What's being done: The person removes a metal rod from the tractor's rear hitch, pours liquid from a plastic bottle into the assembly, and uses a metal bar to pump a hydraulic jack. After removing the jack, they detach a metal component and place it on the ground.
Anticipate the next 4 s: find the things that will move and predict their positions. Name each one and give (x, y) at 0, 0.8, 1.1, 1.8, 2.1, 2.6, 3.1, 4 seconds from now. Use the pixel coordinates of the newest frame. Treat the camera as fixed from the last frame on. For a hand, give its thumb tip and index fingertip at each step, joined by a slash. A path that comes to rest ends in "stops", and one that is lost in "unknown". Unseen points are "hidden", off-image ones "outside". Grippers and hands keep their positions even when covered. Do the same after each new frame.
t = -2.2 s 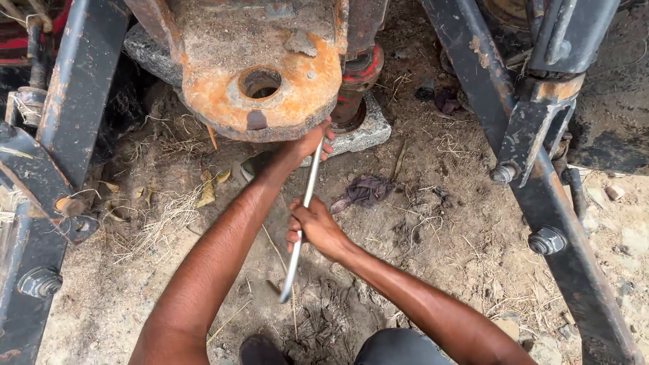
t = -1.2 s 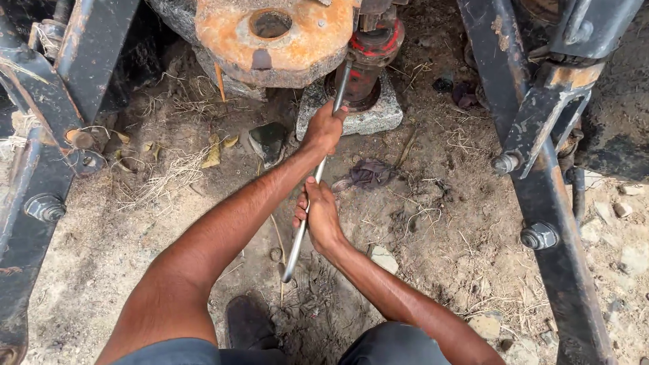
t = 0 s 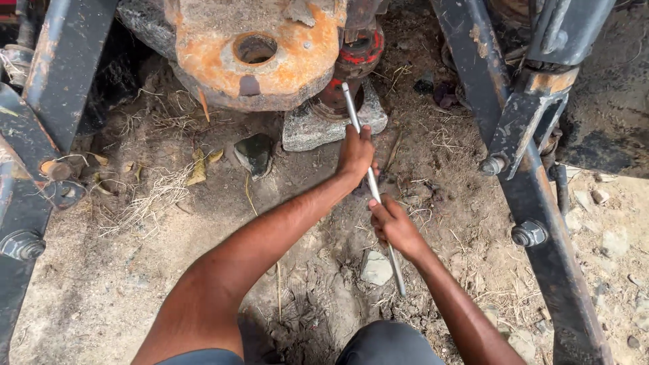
L-shaped silver metal bar: (373, 188) (348, 203) (339, 208) (412, 242) (360, 230) (327, 214) (410, 212) (422, 183)
left hand: (368, 126)/(364, 132) (359, 96)/(358, 79) (381, 117)/(375, 114) (419, 166)/(422, 175) (366, 158)/(367, 154) (360, 123)/(374, 129) (399, 132)/(410, 146) (419, 137)/(419, 142)
right hand: (372, 201)/(371, 204) (295, 156)/(301, 151) (339, 183)/(336, 186) (420, 261)/(396, 263) (354, 234)/(350, 243) (325, 192)/(325, 197) (402, 210)/(404, 221) (427, 194)/(415, 198)

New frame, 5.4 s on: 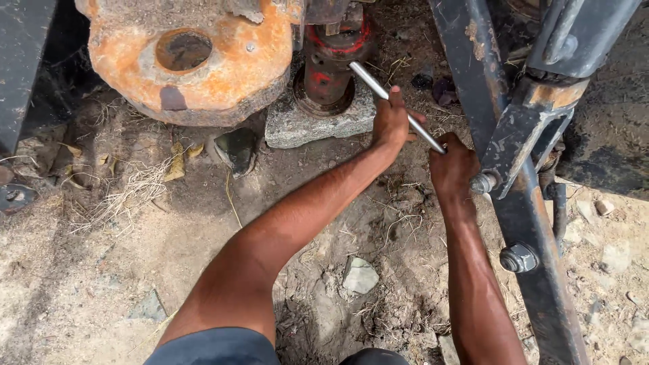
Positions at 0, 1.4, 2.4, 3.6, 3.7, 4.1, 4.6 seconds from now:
L-shaped silver metal bar: (422, 132) (373, 158) (259, 176) (428, 129) (406, 139) (304, 155) (301, 163)
left hand: (392, 85)/(402, 98) (364, 66)/(373, 89) (299, 68)/(306, 94) (405, 85)/(408, 98) (391, 94)/(397, 108) (319, 55)/(327, 78) (334, 48)/(340, 72)
right hand: (437, 146)/(438, 141) (365, 147)/(366, 155) (286, 149)/(278, 151) (428, 144)/(429, 146) (410, 163)/(410, 165) (317, 144)/(305, 151) (307, 129)/(302, 146)

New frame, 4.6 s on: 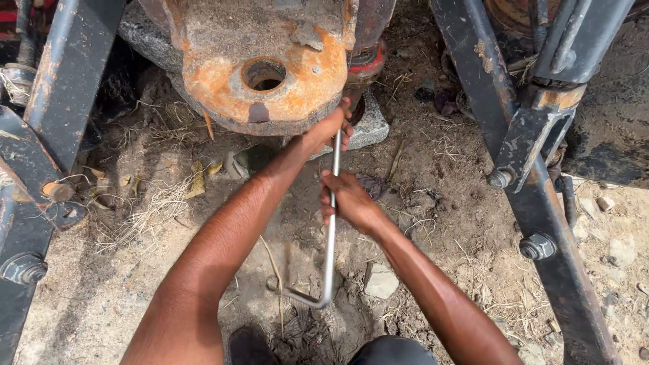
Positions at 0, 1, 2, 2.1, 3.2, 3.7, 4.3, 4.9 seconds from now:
L-shaped silver metal bar: (333, 208) (425, 210) (405, 182) stops
rusty red jack: (359, 83) (359, 83) (366, 69) (364, 69) (356, 79) (367, 85) (371, 75) (363, 93)
left hand: (345, 100)/(350, 119) (340, 82)/(334, 72) (358, 87)/(356, 79) (354, 87)/(354, 77) (325, 108)/(322, 99) (307, 83)/(321, 79) (319, 87)/(321, 79) (318, 99)/(309, 95)
right hand: (327, 173)/(323, 188) (424, 207)/(427, 198) (380, 67)/(380, 63) (379, 66)/(378, 63) (375, 66)/(374, 63) (381, 72)/(383, 68) (381, 74)/(383, 67) (386, 92)/(374, 95)

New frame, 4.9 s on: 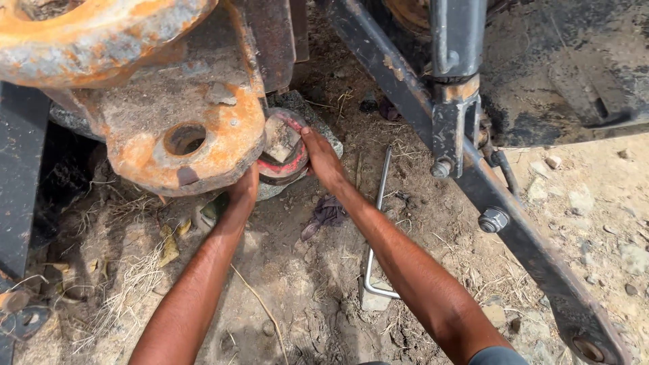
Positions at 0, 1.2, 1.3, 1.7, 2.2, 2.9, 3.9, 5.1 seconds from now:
rusty red jack: (280, 148) hidden hidden outside hidden hidden hidden hidden
left hand: (250, 150)/(240, 148) outside outside outside outside unknown
right hand: (309, 128)/(301, 131) outside outside outside outside unknown

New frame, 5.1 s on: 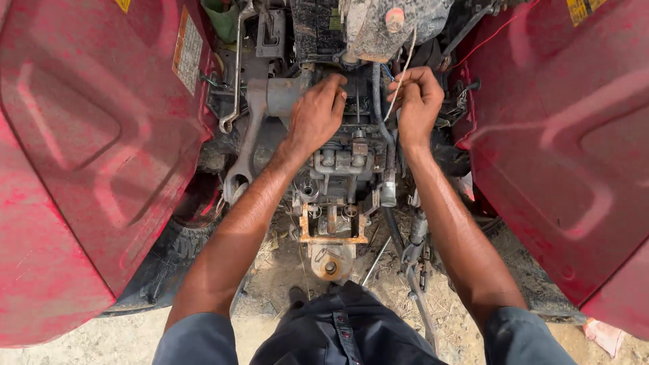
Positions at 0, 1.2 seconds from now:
right hand: (411, 85)/(401, 80) (395, 77)/(386, 86)

